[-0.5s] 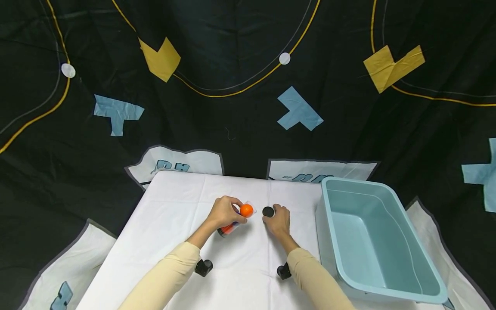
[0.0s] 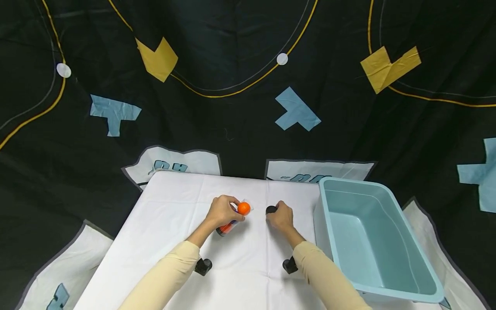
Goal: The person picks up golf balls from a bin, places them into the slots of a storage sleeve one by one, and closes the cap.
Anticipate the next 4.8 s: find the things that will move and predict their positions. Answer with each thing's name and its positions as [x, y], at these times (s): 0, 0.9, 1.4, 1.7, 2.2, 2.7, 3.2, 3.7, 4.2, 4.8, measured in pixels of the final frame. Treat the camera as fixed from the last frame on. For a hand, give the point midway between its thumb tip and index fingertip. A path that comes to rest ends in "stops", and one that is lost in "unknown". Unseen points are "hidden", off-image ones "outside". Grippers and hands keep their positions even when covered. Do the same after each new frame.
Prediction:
clear sleeve of orange golf balls: [233, 220] [250, 225] stops
black round sleeve cap: [271, 211] [275, 211] [272, 209] [268, 209] [262, 210] [261, 211] stops
left hand: [244, 214] [259, 220] [260, 221] [259, 221] stops
right hand: [273, 212] [276, 214] [273, 212] [269, 211] [262, 213] stops

